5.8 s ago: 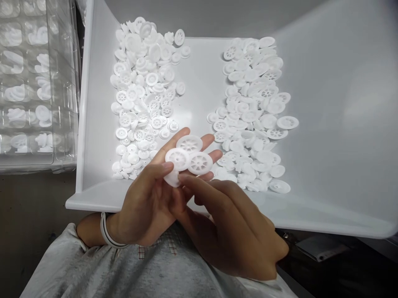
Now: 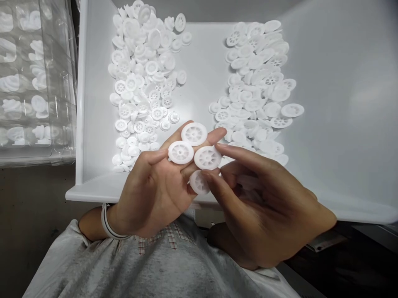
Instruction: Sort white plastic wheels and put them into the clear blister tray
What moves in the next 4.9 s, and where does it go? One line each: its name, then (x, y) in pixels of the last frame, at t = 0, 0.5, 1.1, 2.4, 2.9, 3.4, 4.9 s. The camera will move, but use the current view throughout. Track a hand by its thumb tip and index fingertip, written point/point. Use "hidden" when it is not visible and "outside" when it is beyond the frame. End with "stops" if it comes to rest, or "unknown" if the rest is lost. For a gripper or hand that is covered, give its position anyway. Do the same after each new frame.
handful of white plastic wheels: (195, 156) (195, 155) (196, 158) (181, 164) (176, 169) (180, 166) (169, 159)
left hand: (169, 145)/(200, 118) (171, 141)/(200, 120) (183, 148)/(199, 120) (174, 142)/(178, 128) (162, 137)/(170, 145) (169, 141)/(180, 141) (157, 136)/(163, 139)
right hand: (201, 169)/(212, 144) (202, 170)/(216, 145) (199, 171)/(214, 153) (184, 186)/(201, 193) unknown

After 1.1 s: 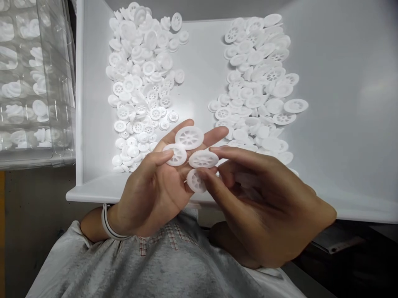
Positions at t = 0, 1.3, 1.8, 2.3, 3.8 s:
handful of white plastic wheels: (192, 157) (178, 163) (169, 168) (176, 165) (165, 159)
left hand: (178, 147)/(194, 119) (169, 141)/(172, 128) (156, 137)/(162, 145) (163, 141)/(173, 141) (153, 136)/(157, 139)
right hand: (196, 170)/(209, 152) (182, 186)/(200, 193) unknown

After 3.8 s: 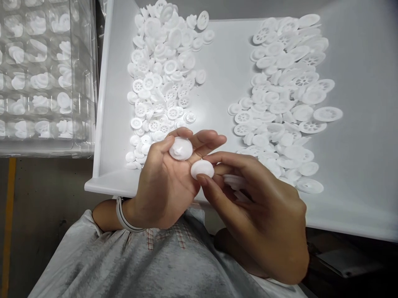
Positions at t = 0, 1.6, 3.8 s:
handful of white plastic wheels: (190, 159) (187, 172) outside
left hand: (178, 135)/(187, 138) (180, 138)/(202, 146) outside
right hand: (196, 174)/(203, 164) (201, 185)/(199, 181) unknown

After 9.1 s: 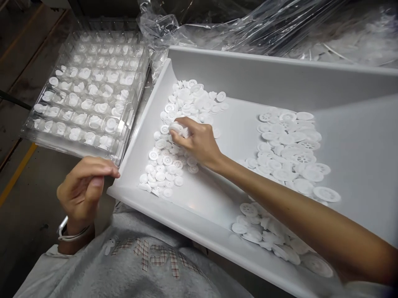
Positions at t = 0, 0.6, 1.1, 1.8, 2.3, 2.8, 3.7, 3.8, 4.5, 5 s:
handful of white plastic wheels: (179, 130) (178, 185) (183, 190) (190, 193) (194, 186) (196, 184) (195, 182) (196, 183) stops
right hand: (167, 131)/(171, 126) (170, 199)/(171, 171) (197, 184)/(184, 176) (218, 193)/(209, 186) (225, 187)/(221, 187) (235, 205)/(225, 192) (241, 226)/(214, 200) unknown

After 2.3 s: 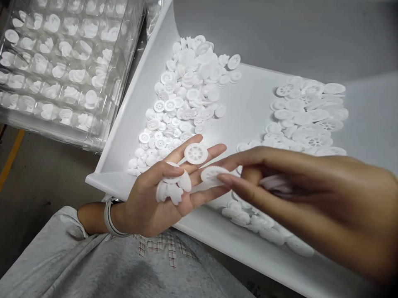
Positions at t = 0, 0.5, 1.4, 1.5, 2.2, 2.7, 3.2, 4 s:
left hand: (192, 165)/(200, 134) (189, 165)/(198, 133) (187, 161)/(178, 128) (190, 158)/(179, 127) (185, 169)/(188, 127) (188, 168)/(175, 129) (176, 154)/(182, 127) (166, 146)/(199, 127)
right hand: (224, 176)/(219, 176) (232, 198)/(221, 179) (236, 220)/(207, 191) unknown

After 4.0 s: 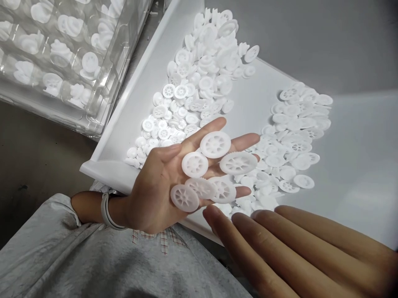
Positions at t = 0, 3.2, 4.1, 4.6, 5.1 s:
handful of white plastic wheels: (208, 173) (210, 168) (219, 179) (219, 173) (216, 170)
left hand: (192, 137)/(225, 118) (212, 148)/(215, 120) (215, 156)/(230, 133) (219, 155)/(226, 128) (222, 163)/(225, 123)
right hand: (242, 242)/(206, 223) (249, 215)/(231, 181) (230, 221)/(213, 197) (241, 230)/(216, 201) (259, 237)/(219, 214)

